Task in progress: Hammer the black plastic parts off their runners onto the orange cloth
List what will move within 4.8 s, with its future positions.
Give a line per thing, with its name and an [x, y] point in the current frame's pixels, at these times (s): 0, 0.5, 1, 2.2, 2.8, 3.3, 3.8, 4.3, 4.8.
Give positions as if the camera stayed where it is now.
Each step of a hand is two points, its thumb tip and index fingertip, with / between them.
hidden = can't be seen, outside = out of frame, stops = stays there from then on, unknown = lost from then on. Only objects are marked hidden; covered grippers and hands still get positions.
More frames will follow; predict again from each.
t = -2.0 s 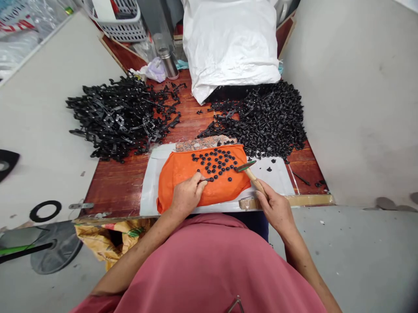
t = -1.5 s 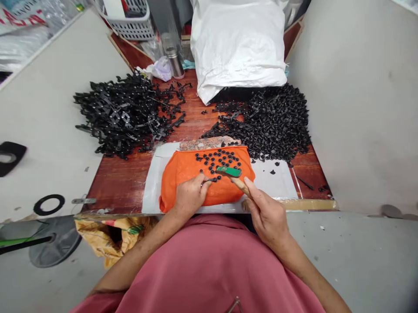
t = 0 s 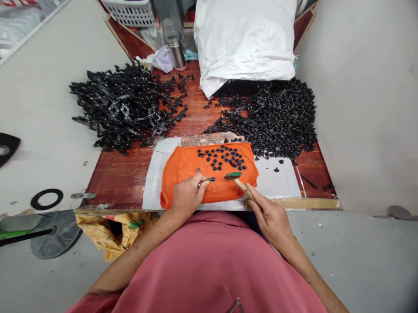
green-headed hammer with wooden handle: [243, 187] [228, 187] [239, 180] [239, 185] [235, 192] [235, 192] [235, 191] [234, 192] [229, 190]
right hand: [252, 201]/[247, 184] [242, 199]/[234, 181] [244, 196]/[240, 177] [247, 199]/[241, 182] [244, 206]/[239, 189] [243, 206]/[239, 189] [243, 206]/[238, 189] [243, 205]/[239, 188] [241, 202]/[233, 184]

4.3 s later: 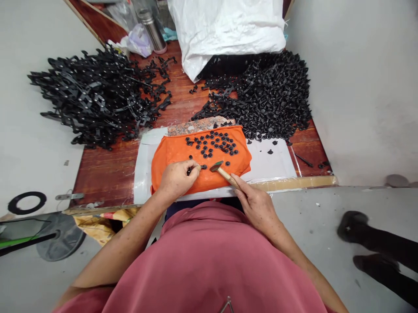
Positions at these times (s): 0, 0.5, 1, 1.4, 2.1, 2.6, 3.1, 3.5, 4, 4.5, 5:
green-headed hammer with wooden handle: [228, 178] [221, 176] [221, 173] [243, 175] [245, 176] [244, 176] [245, 177] [252, 175] [250, 172] [251, 168] [243, 173]
black plastic runner: [195, 169] [194, 168] [193, 168] [193, 165] [217, 168] stops
left hand: [198, 168]/[197, 175] [197, 169]/[198, 177] [198, 168]/[198, 176] [192, 163]/[190, 165] [220, 163]/[210, 173] [224, 165]/[215, 176] stops
right hand: [238, 190]/[232, 174] [234, 187]/[225, 169] [232, 186]/[225, 168] [250, 192]/[248, 172] [253, 192]/[250, 174] [252, 191]/[249, 173] [252, 191]/[249, 173] [259, 191]/[255, 171] [257, 187]/[253, 168] [259, 184]/[256, 164] [253, 187]/[248, 169]

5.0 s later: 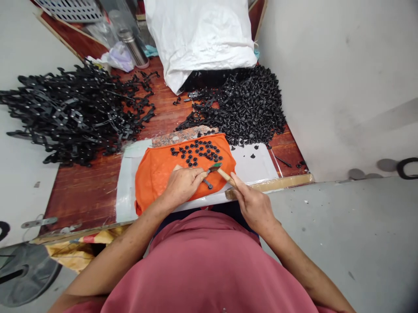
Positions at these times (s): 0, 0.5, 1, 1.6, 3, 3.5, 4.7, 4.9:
green-headed hammer with wooden handle: [229, 178] [223, 166] [212, 191] [214, 192] [208, 168] [205, 173] [232, 173] [233, 172]
black plastic runner: [204, 178] [209, 186] [196, 189] [175, 180] [187, 175] [188, 175] [211, 102] [212, 93]
left hand: [207, 172]/[202, 183] [205, 185]/[206, 172] [198, 183]/[197, 167] [174, 166]/[175, 170] [185, 167]/[186, 165] [185, 168]/[186, 166] [204, 110]/[211, 106] [204, 100]/[209, 99]
right hand: [240, 191]/[233, 174] [217, 183]/[216, 180] [213, 194]/[206, 193] [218, 198]/[210, 186] [220, 182]/[211, 165] [218, 184]/[209, 168] [240, 185]/[233, 173] [240, 184]/[233, 173]

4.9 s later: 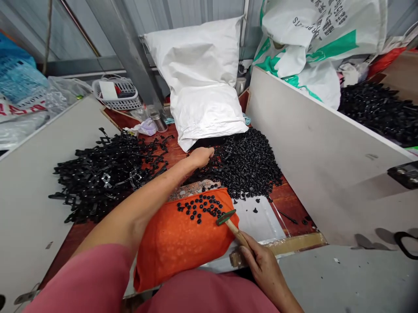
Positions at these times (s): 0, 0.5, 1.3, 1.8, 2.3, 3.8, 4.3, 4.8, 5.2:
black plastic runner: [213, 153] [202, 143] hidden hidden hidden hidden hidden hidden hidden
black plastic runner: hidden hidden [163, 236] [165, 256] [171, 248] [164, 231] [170, 230] stops
left hand: [206, 158]/[211, 157] [199, 149]/[202, 142] [167, 243]/[175, 232] [151, 247]/[157, 247] [172, 249]/[171, 248] [168, 227]/[167, 237] [174, 229]/[175, 236] [174, 228]/[176, 236] [174, 227]/[177, 233]

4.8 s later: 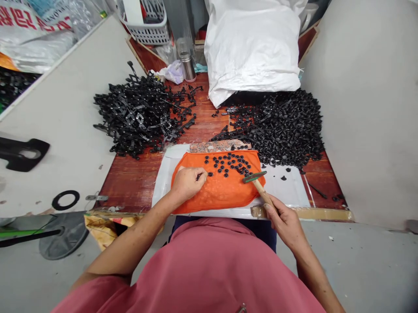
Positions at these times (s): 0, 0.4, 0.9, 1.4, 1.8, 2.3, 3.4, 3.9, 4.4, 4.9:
green-headed hammer with wooden handle: [263, 191] [261, 192] [261, 192] [262, 193] [261, 192] [232, 179] hidden [237, 172] [221, 168] [232, 167]
black plastic runner: [201, 176] [200, 175] [201, 174] [201, 174] [201, 174] [202, 174] hidden [198, 178] [210, 185] [199, 174]
right hand: [266, 204]/[261, 193] [265, 205]/[260, 193] [265, 205]/[260, 193] [265, 205]/[260, 193] [265, 206]/[260, 193] [240, 192]/[236, 176] [159, 161]/[151, 150] [242, 189]/[238, 179] [219, 184]/[217, 179] [227, 185]/[226, 180]

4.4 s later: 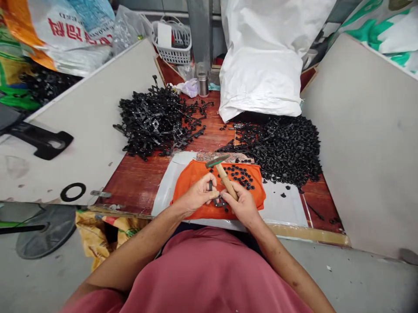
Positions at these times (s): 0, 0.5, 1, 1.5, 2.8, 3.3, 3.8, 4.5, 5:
green-headed hammer with wooden handle: [226, 178] [236, 179] [244, 198] [244, 199] [222, 170] [232, 174] [209, 169] [216, 171] [239, 204]
black plastic runner: [215, 193] [205, 182] [203, 168] [203, 170] [204, 171] [200, 172] [178, 186] [184, 185] [201, 179]
left hand: [223, 190]/[215, 186] [209, 181]/[206, 178] [210, 165]/[203, 164] [210, 167]/[205, 166] [207, 168]/[209, 168] [205, 175]/[203, 177] [184, 183]/[183, 184] [190, 182]/[187, 179] [209, 176]/[203, 174]
right hand: [222, 194]/[221, 188] [231, 195]/[229, 191] [244, 212]/[241, 206] [244, 212]/[241, 206] [227, 179]/[224, 169] [234, 182]/[231, 179] [213, 169]/[214, 171] [217, 177]/[219, 175] [245, 217]/[240, 205]

